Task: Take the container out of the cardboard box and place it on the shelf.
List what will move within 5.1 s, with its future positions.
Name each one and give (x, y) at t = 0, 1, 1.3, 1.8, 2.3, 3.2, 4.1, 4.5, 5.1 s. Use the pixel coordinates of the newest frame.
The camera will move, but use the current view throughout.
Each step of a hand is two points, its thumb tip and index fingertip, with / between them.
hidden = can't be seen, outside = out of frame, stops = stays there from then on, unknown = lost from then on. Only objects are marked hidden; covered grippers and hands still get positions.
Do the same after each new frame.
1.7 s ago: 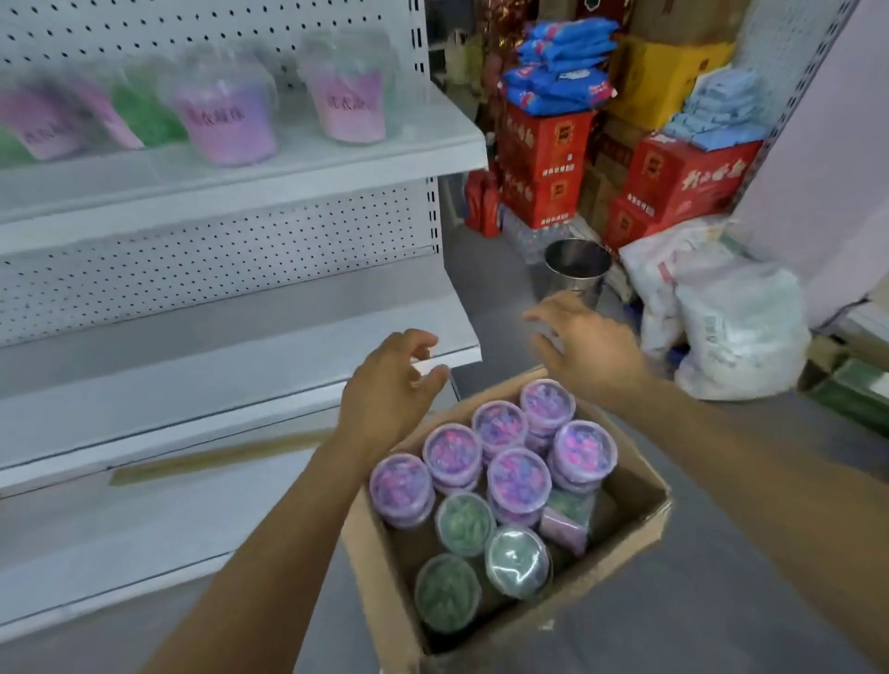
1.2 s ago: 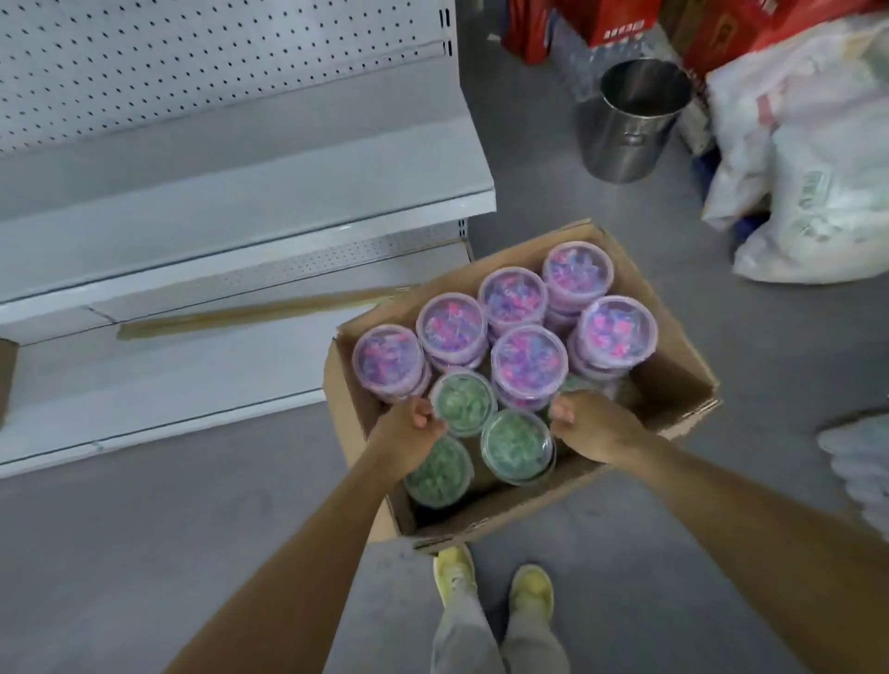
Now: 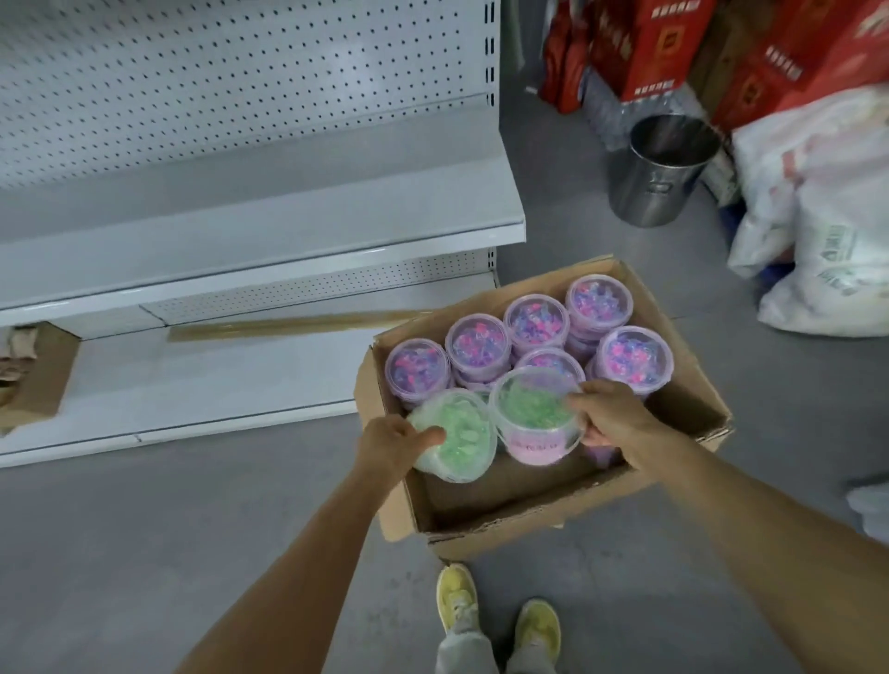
clear tub of green laundry pods: (456, 435) outside outside outside outside outside outside stops
clear tub of green laundry pods: (536, 414) (133, 140) outside outside outside outside outside stops
left hand: (444, 431)/(422, 442) outside outside outside outside outside outside (319, 242)/(328, 213) (493, 406)/(484, 399)
right hand: (565, 399)/(565, 397) (186, 104)/(191, 121) outside outside outside outside outside (467, 242)/(480, 209) (594, 426)/(606, 417)

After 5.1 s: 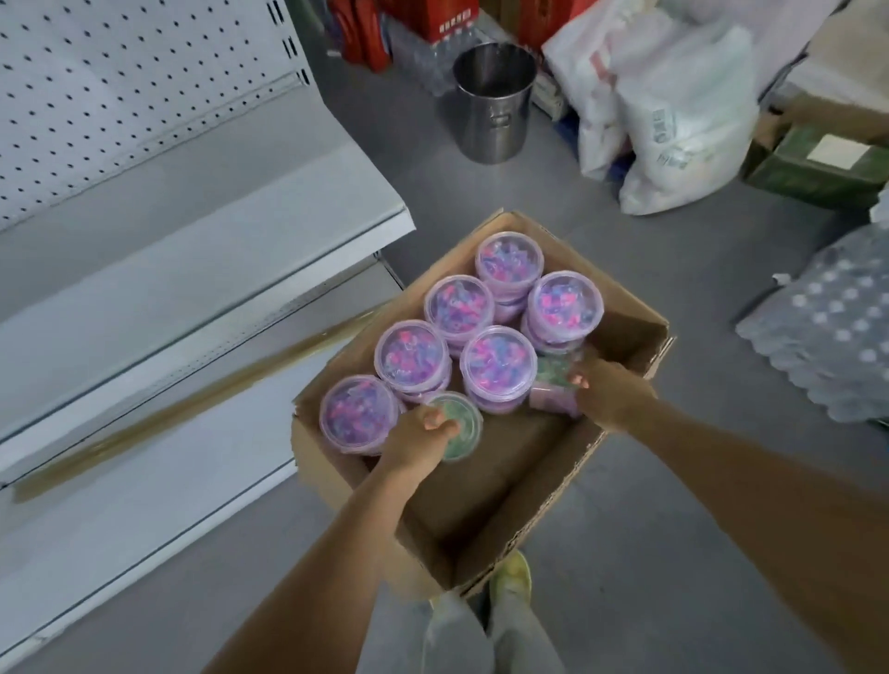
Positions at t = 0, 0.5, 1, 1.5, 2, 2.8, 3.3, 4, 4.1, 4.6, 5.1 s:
clear tub of green laundry pods: (454, 425) (447, 426) (459, 430) (425, 411) (93, 492) hidden hidden hidden hidden hidden hidden
clear tub of green laundry pods: (556, 384) (555, 379) (562, 374) (541, 349) (187, 380) hidden hidden hidden hidden hidden hidden
left hand: (460, 421)/(445, 414) (441, 423)/(425, 436) (451, 429)/(441, 440) (411, 405)/(401, 414) (41, 492)/(88, 503) unknown
right hand: (567, 394)/(570, 376) (570, 373)/(577, 367) (587, 365)/(593, 355) (568, 323)/(575, 307) (226, 336)/(242, 301) unknown

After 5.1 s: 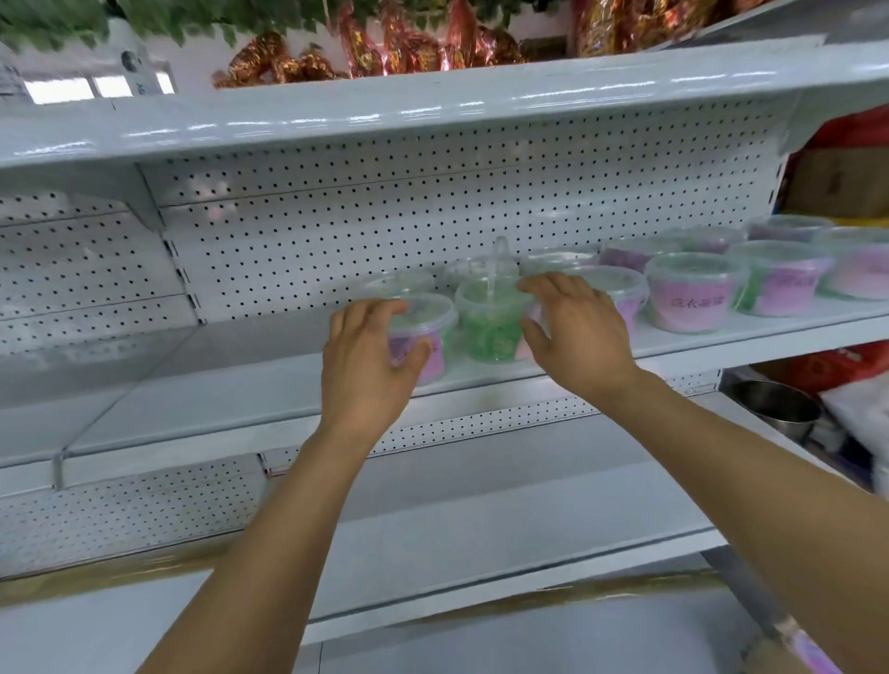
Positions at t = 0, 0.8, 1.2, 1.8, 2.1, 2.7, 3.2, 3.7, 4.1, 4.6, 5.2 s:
clear tub of pink and purple laundry pods: (861, 673) (861, 673) (861, 673) (851, 666) (842, 662) outside (880, 587) (630, 648) outside (93, 508) (91, 395)
clear tub of pink and purple laundry pods: outside outside outside outside outside outside outside (769, 612) (473, 595) (270, 385) (221, 378)
left hand: (425, 338)/(407, 303) (868, 505)/(850, 483) outside outside outside outside/(875, 654) (875, 590)/(859, 595) (612, 640)/(594, 640) outside/(258, 665) (54, 497)/(95, 507) (56, 381)/(83, 403)
right hand: (530, 318)/(522, 283) outside outside outside outside outside outside (825, 582)/(841, 620) (530, 549)/(530, 578) (322, 348)/(322, 361) (242, 370)/(254, 340)

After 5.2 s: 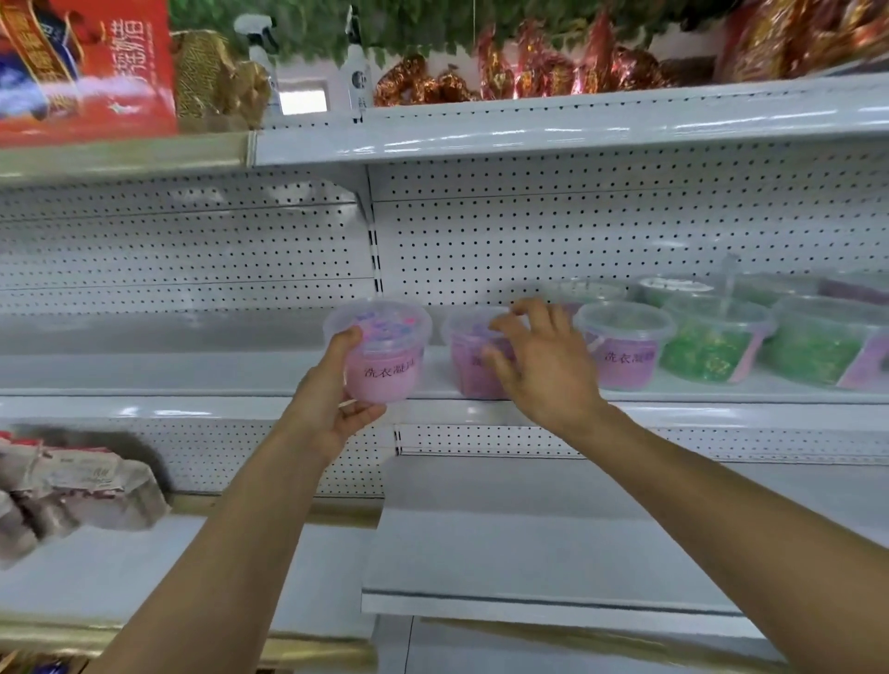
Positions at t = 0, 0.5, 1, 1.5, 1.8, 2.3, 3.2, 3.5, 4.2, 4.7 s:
clear tub of pink and purple laundry pods: (379, 349) (373, 323) (389, 336) (409, 318) stops
clear tub of pink and purple laundry pods: (479, 352) (485, 316) stops
left hand: (360, 332)/(358, 354) (356, 303)/(360, 326) (370, 311)/(354, 332) (411, 326)/(419, 293) (416, 322)/(422, 293) (577, 364)/(576, 309) outside outside outside outside
right hand: (491, 348)/(497, 324) (494, 308)/(484, 309) (488, 307)/(488, 298) (497, 311)/(489, 292) (495, 317)/(488, 292) (710, 396)/(712, 354) outside outside outside outside

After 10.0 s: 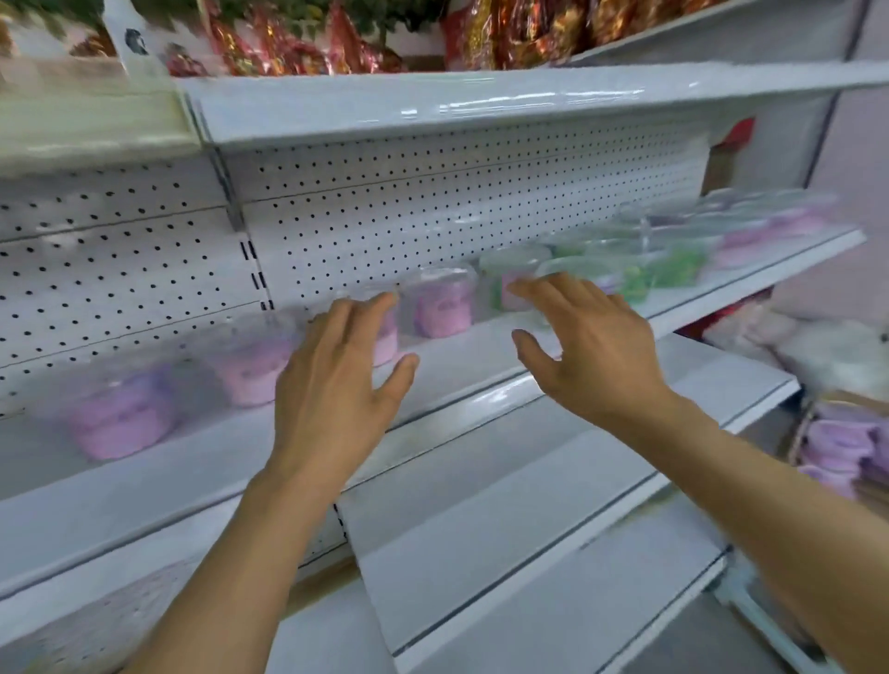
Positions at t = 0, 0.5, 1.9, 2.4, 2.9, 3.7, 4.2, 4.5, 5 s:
clear tub of pink and purple laundry pods: hidden (833, 438) (833, 438) (839, 437) (862, 440) (877, 539) (566, 551) (275, 623) outside
clear tub of pink and purple laundry pods: hidden outside outside outside outside (838, 445) (570, 404) (392, 414) (3, 507)
left hand: (411, 356)/(392, 294) outside/(880, 331) (845, 427)/(827, 434) (839, 437)/(827, 447) (860, 426)/(839, 449) (877, 527)/(847, 552) (543, 539)/(521, 565) (216, 610)/(205, 656) outside
right hand: (519, 336)/(515, 293) outside outside outside outside (883, 407)/(872, 436) (619, 354)/(610, 394) (437, 358)/(438, 398) outside/(37, 461)

